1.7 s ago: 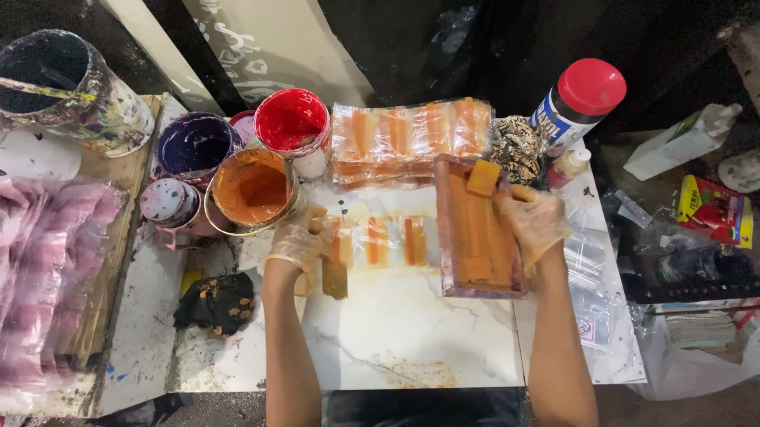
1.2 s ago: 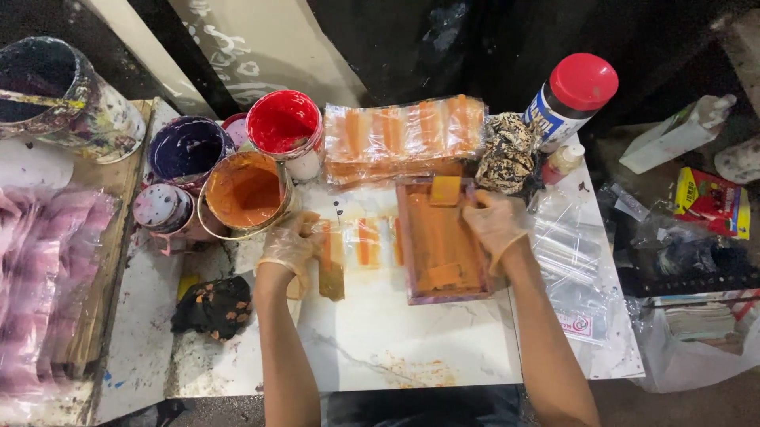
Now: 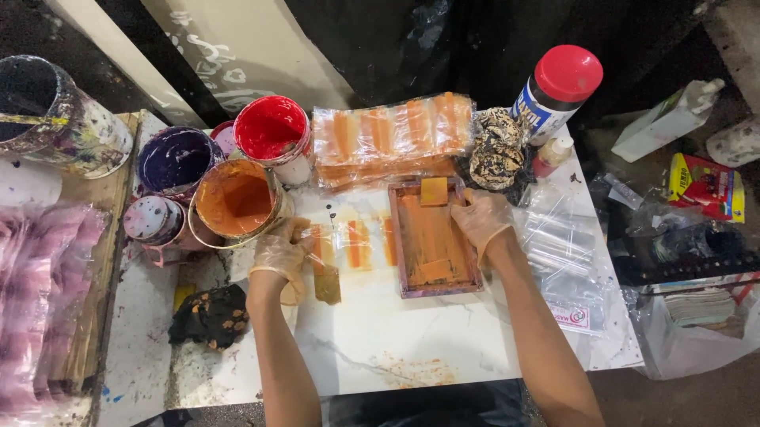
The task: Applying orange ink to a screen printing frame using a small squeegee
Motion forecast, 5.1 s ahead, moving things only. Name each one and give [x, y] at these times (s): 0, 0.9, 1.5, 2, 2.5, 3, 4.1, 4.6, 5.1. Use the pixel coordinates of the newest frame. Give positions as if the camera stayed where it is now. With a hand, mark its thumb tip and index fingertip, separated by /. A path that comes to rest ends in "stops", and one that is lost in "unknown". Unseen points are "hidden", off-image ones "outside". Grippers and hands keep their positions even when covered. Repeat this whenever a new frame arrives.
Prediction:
small orange squeegee: [435, 192] [434, 191] [435, 190] [437, 187] [432, 190] [431, 189] [431, 254] [430, 218] [430, 215]
left hand: [315, 241]/[311, 225] [316, 240]/[311, 225] [312, 254]/[302, 244] [391, 192]/[392, 185] [397, 194]/[406, 182] [393, 193]/[403, 183] [395, 197]/[404, 186] stops
right hand: [447, 210]/[456, 213] [441, 211]/[455, 216] [450, 206]/[460, 211] [461, 187]/[462, 178] [449, 187]/[443, 174] [440, 188]/[431, 184] [441, 257]/[441, 261] [435, 235]/[427, 234] [433, 230]/[427, 230]

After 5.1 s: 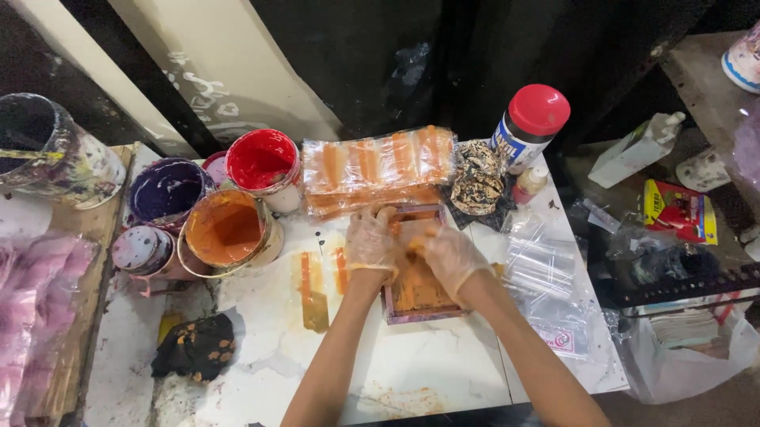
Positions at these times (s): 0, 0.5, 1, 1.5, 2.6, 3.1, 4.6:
small orange squeegee: [418, 243] [427, 280] [410, 229] [423, 273] [416, 234] [425, 256] [420, 271]
right hand: [421, 258]/[415, 257] [438, 314]/[430, 289] [413, 248]/[411, 248] [434, 297]/[429, 292] [422, 254]/[413, 254] [429, 275]/[421, 270] [427, 285]/[419, 284]

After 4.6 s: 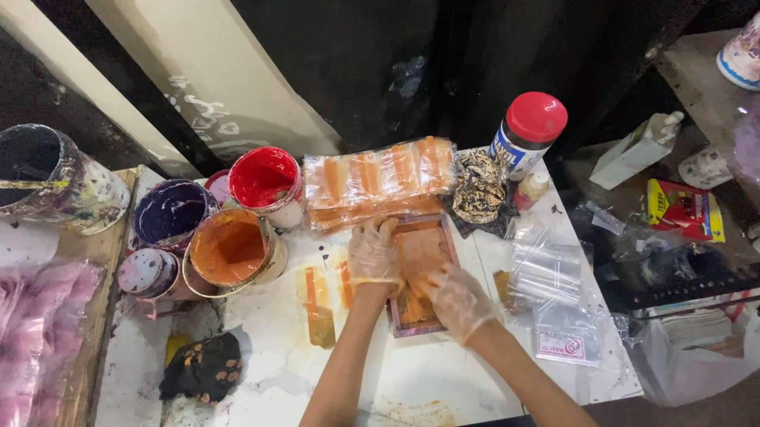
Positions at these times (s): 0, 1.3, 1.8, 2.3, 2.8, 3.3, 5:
small orange squeegee: [424, 282] [424, 262] [426, 285] [416, 283] [411, 233] [432, 292] [430, 291]
right hand: [431, 297]/[424, 296] [419, 275]/[419, 275] [430, 291]/[429, 289] [419, 285]/[414, 279] [416, 245]/[414, 246] [448, 311]/[444, 305] [445, 303]/[439, 301]

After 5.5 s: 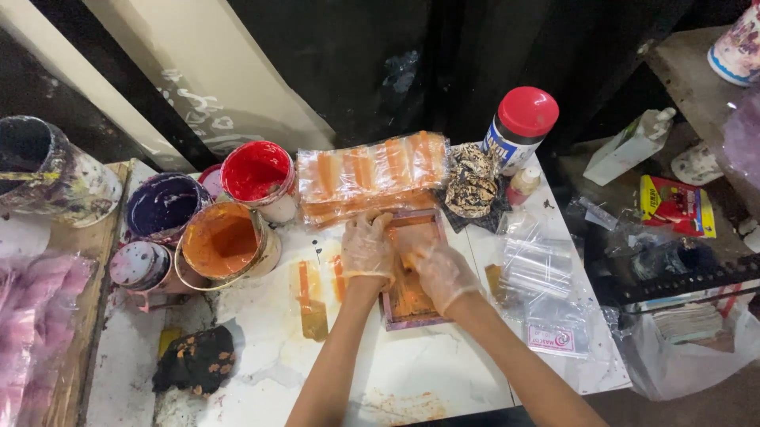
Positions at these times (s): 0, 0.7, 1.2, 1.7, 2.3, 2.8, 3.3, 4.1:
small orange squeegee: [413, 255] [407, 229] [429, 299] [407, 236] [420, 251] [425, 295] [405, 232] [404, 230]
right hand: [416, 279]/[407, 271] [411, 236]/[409, 239] [430, 309]/[421, 301] [415, 250]/[405, 252] [426, 286]/[414, 265] [445, 322]/[434, 315] [410, 242]/[404, 242] [411, 241]/[407, 240]

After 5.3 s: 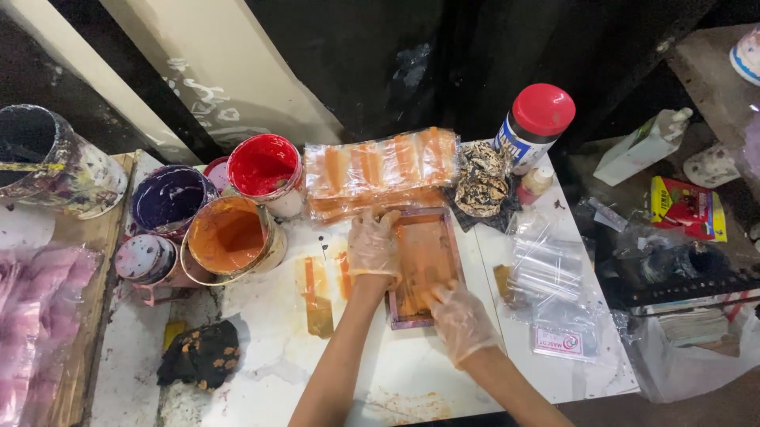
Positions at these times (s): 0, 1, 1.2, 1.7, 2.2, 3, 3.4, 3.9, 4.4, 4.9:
small orange squeegee: [433, 295] [427, 279] [417, 231] [433, 301] [415, 235] [412, 233] [433, 297] [419, 248] [426, 265] [429, 290]
right hand: [452, 332]/[426, 299] [441, 296]/[432, 293] [428, 248]/[418, 247] [461, 338]/[431, 311] [417, 247]/[413, 248] [420, 243]/[408, 242] [455, 349]/[422, 307] [422, 262]/[416, 257] [418, 293]/[410, 280] [430, 330]/[422, 291]

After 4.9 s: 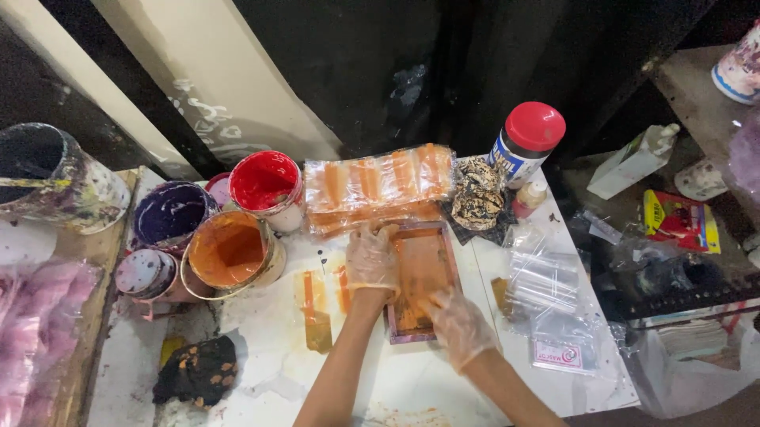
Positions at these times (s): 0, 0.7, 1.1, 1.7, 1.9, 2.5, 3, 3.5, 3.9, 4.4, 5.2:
small orange squeegee: [430, 302] [421, 268] [429, 298] [431, 304] [429, 310] [426, 288] [423, 260] [430, 302] [422, 281] [419, 257] [419, 258]
left hand: [382, 245]/[392, 228] [385, 246]/[394, 229] [384, 247]/[393, 229] [384, 243]/[395, 237] [384, 242]/[395, 236] [384, 244]/[394, 234] [385, 242]/[397, 235] [383, 242]/[394, 235] [385, 241]/[395, 232] [393, 242]/[395, 226] [399, 238]/[398, 227]
right hand: [432, 343]/[423, 303] [445, 300]/[424, 280] [475, 334]/[435, 326] [439, 320]/[428, 310] [448, 338]/[437, 323] [442, 315]/[426, 305] [423, 272]/[418, 264] [446, 327]/[432, 314] [427, 281]/[425, 279] [416, 276]/[412, 277] [425, 269]/[418, 270]

